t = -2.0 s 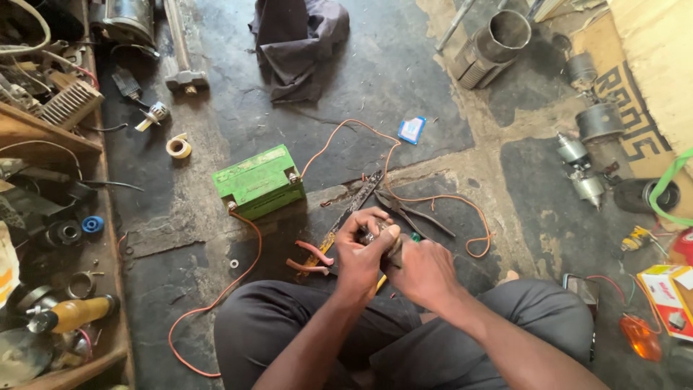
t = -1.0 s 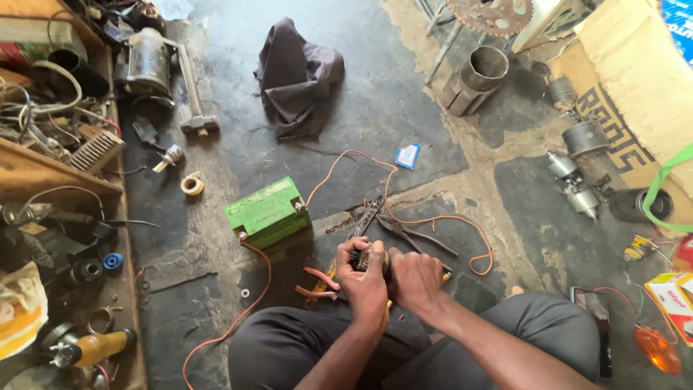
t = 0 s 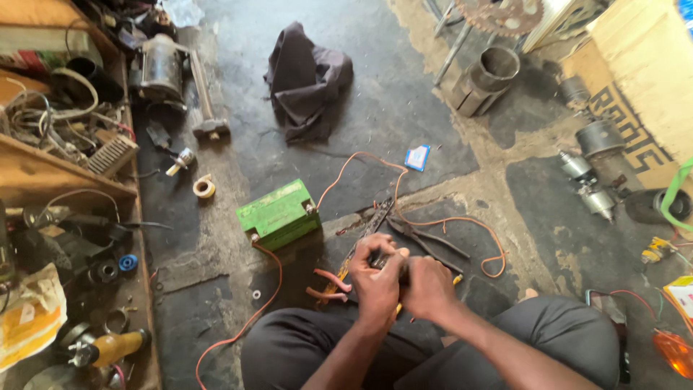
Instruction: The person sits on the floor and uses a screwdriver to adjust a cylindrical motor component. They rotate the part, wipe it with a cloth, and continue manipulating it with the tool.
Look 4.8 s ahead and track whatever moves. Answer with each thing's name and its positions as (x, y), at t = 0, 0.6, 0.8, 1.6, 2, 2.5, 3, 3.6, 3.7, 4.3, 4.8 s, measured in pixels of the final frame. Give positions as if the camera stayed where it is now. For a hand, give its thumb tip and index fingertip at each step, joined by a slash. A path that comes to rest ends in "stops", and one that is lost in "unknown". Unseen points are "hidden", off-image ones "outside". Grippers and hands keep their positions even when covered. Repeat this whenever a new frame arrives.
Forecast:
cylindrical motor armature: (386, 263) (379, 261) (391, 263) (353, 244) (335, 235) (332, 233) (341, 235) (355, 241) (357, 241) (359, 239) (387, 257)
dark grey cloth: (307, 83) (307, 83) (307, 83) (307, 83) (307, 83) (307, 83) (307, 83) (289, 76) (289, 80) (454, 214) (367, 194)
brown sandpaper strip: (405, 273) (401, 267) (409, 273) (390, 281) (383, 309) stops
left hand: (403, 253)/(392, 251) (397, 250)/(382, 247) (409, 256)/(396, 249) (352, 234)/(338, 217) (329, 225)/(314, 208) (321, 225)/(305, 205) (336, 230)/(323, 210) (357, 238)/(350, 214) (355, 244)/(348, 214) (360, 237)/(345, 208) (398, 249)/(382, 241)
right hand: (396, 282)/(400, 277) (403, 276)/(409, 265) (400, 287)/(404, 281) (385, 303)/(395, 271) (392, 278)/(373, 254) (455, 247)/(441, 238) (435, 196)/(425, 167) (327, 94)/(322, 90) (338, 64)/(343, 65) (476, 262)/(476, 254) (416, 270)/(425, 271)

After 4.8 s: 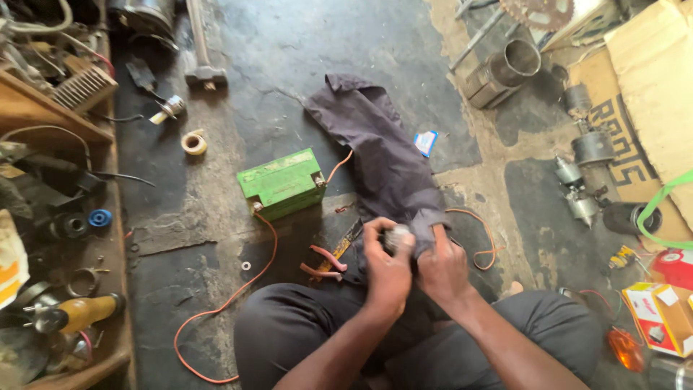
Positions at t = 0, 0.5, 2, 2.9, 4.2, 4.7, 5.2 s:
cylindrical motor armature: (397, 241) (423, 250) (401, 236) (333, 201) (361, 215) (373, 223) (383, 237)
dark grey cloth: (390, 173) (401, 183) (405, 202) (518, 147) (481, 145) stops
green-handled screwdriver: (409, 278) (409, 278) (409, 278) (409, 278) (466, 248) (446, 240) (456, 236)
left hand: (410, 234)/(395, 224) (436, 262)/(426, 252) (413, 240)/(399, 231) (306, 196)/(307, 188) (336, 195)/(369, 204) (362, 204)/(374, 199) (378, 221)/(386, 214)
right hand: (420, 255)/(429, 258) (423, 277)/(417, 256) (419, 248)/(416, 223) (535, 201)/(517, 183) (449, 235)/(436, 234) (433, 235)/(426, 220) (440, 233)/(434, 216)

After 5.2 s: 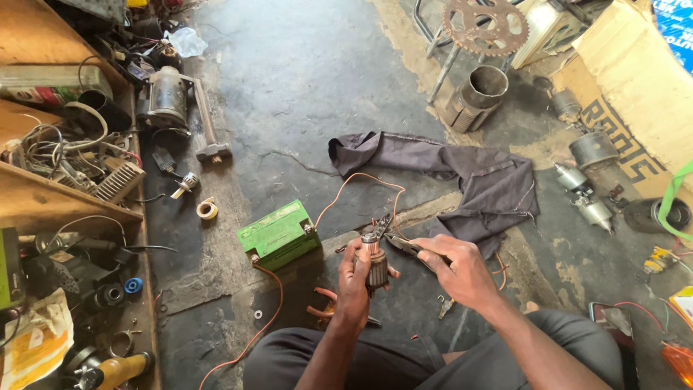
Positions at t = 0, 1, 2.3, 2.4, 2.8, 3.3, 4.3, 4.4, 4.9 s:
cylindrical motor armature: (374, 263) (379, 263) (382, 263) (382, 262) (384, 262) stops
green-handled screwdriver: (439, 256) (461, 256) (468, 256) (468, 256) (471, 256) stops
left hand: (365, 250)/(375, 242) (359, 250)/(383, 238) (362, 249)/(382, 235) (365, 250)/(383, 234) (373, 252)/(381, 232) (378, 253)/(387, 234) (370, 253)/(386, 234) (370, 254)/(386, 235) (379, 256)/(388, 236)
right hand: (422, 254)/(415, 239) (428, 256)/(417, 238) (434, 256)/(425, 239) (434, 256)/(425, 240) (434, 255)/(426, 240) (433, 257)/(428, 242) (443, 256)/(431, 240) stops

